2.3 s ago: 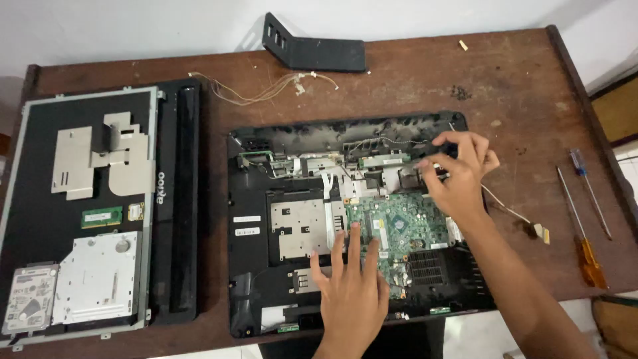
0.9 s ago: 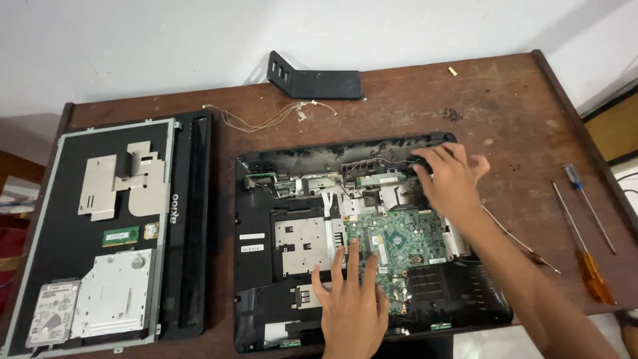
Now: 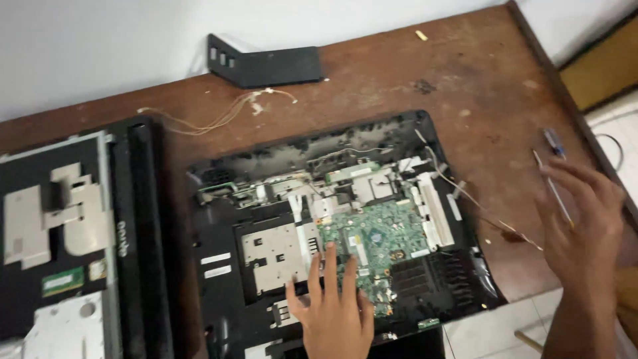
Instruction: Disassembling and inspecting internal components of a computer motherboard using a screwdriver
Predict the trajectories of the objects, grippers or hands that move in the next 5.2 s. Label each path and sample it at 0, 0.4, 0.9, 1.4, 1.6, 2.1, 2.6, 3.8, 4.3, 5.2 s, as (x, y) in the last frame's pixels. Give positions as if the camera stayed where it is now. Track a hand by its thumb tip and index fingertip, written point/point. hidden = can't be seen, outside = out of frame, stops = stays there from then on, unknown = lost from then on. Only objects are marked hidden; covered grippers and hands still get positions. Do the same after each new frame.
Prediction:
orange-handled screwdriver: (563, 211) (565, 220) (607, 223) (499, 133) (393, 122) (370, 119) (358, 134) (356, 130) (351, 133) (347, 135)
left hand: (363, 289)/(358, 262) (362, 290)/(356, 260) (365, 289)/(357, 260) (360, 288)/(354, 259) (361, 291)/(355, 260) (359, 280)/(354, 254) (358, 268)/(353, 253) (361, 262)/(356, 255) (366, 263)/(354, 251) (361, 258)/(354, 253)
right hand: (537, 189)/(539, 173) (567, 248)/(579, 233) (620, 246)/(627, 240) (525, 140)/(508, 130) (411, 105)/(427, 63) (376, 99)/(376, 56) (364, 116)/(368, 78) (361, 118)/(364, 77) (357, 120)/(356, 77) (350, 128)/(349, 81)

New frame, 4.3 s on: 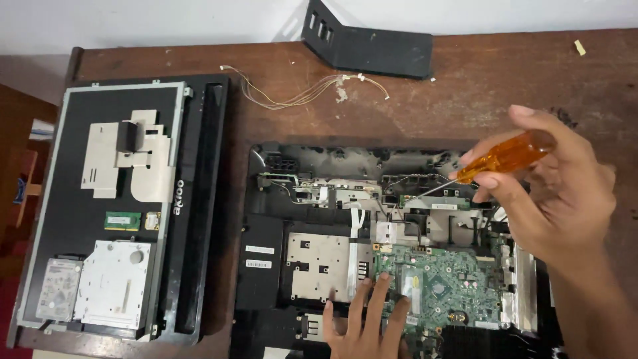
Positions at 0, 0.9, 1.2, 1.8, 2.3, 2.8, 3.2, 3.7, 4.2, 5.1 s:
orange-handled screwdriver: (464, 177) (461, 180) (462, 175) (458, 181) (460, 178) (459, 177) (465, 171) (468, 168) (444, 199) (449, 204)
right hand: (486, 169)/(513, 113) (474, 177)/(505, 118) (478, 170)/(512, 110) (473, 178)/(504, 119) (473, 174)/(505, 118) (477, 170)/(507, 115) (484, 164)/(517, 105) (487, 159)/(520, 98) (457, 204)/(493, 158) (488, 208)/(480, 187)

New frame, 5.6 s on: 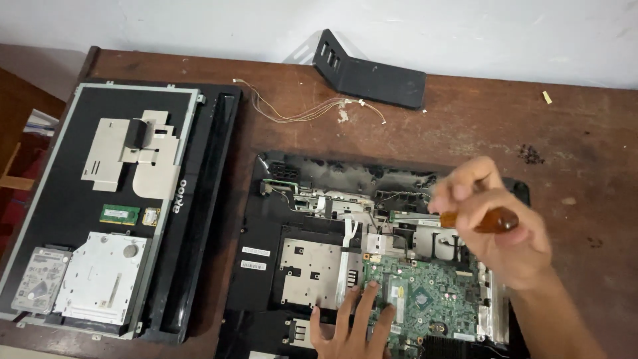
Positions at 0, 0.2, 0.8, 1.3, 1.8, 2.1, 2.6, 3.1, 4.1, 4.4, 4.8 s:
orange-handled screwdriver: (449, 219) (479, 216) (482, 216) (487, 216) (458, 222) (499, 222) (474, 217) (461, 217) (493, 226) (494, 214) (470, 226)
right hand: (522, 227)/(462, 224) (511, 216)/(485, 208) (530, 200)/(480, 211) (538, 208)/(483, 218) (532, 226)/(505, 204) (538, 203)/(498, 216) (537, 207)/(493, 203) (536, 205)/(493, 206) (520, 233)/(516, 216) (532, 200)/(492, 193) (523, 223)/(479, 223)

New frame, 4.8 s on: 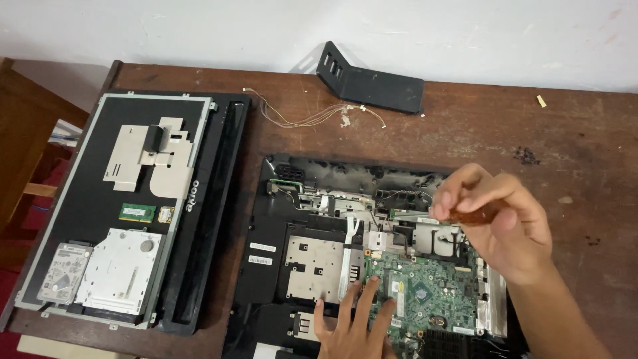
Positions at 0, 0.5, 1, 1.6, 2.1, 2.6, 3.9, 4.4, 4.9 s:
orange-handled screwdriver: (457, 214) (450, 215) (457, 217) (444, 221) (460, 209) (434, 206) (433, 187) (434, 187) (452, 211)
left hand: (398, 324)/(393, 305) (395, 330)/(392, 304) (393, 334)/(391, 304) (395, 334)/(391, 305) (393, 332)/(391, 305) (388, 336)/(390, 304) (379, 334)/(388, 301) (378, 335)/(389, 301) (387, 327)/(389, 298)
right hand: (503, 210)/(464, 211) (483, 224)/(457, 208) (480, 229)/(467, 208) (460, 245)/(447, 214) (480, 190)/(464, 197) (465, 204)/(416, 191) (446, 191)/(463, 146) (448, 190)/(465, 148) (466, 213)/(500, 155)

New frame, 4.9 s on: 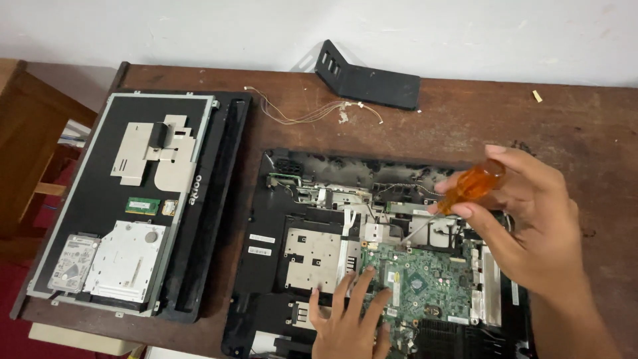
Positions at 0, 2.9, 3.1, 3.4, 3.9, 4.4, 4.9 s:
orange-handled screwdriver: (446, 204) hidden outside outside (516, 157) (501, 158) (501, 157)
left hand: (387, 322)/(389, 294) (585, 227)/(605, 231) (561, 193)/(585, 193) (419, 171)/(439, 171) (408, 184)/(424, 181) (408, 191)/(438, 190) (405, 192)/(433, 190)

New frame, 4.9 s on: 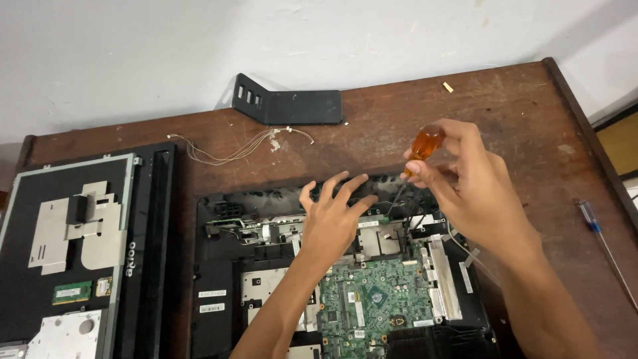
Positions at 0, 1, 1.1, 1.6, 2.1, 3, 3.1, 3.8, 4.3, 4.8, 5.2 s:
orange-handled screwdriver: (411, 168) (412, 167) (412, 167) (417, 160) (424, 156) (412, 187) (419, 184) (419, 195) (409, 194) (408, 205) (427, 189)
left hand: (348, 209)/(372, 202) (351, 207)/(371, 201) (351, 207)/(370, 201) (350, 207)/(371, 201) (349, 207)/(369, 196) (351, 209)/(370, 196) (349, 210)/(370, 197) (348, 209)/(370, 195) (347, 204)/(368, 190) (361, 209)/(369, 187) (377, 214)/(370, 188)
right hand: (411, 168)/(426, 133) (413, 168)/(430, 131) (412, 167)/(429, 131) (420, 151)/(440, 124) (423, 142)/(454, 119) (399, 199)/(409, 162) (411, 185)/(418, 158) (425, 196)/(419, 164) (427, 188)/(414, 170) (428, 194)/(418, 195) (485, 165)/(420, 170)

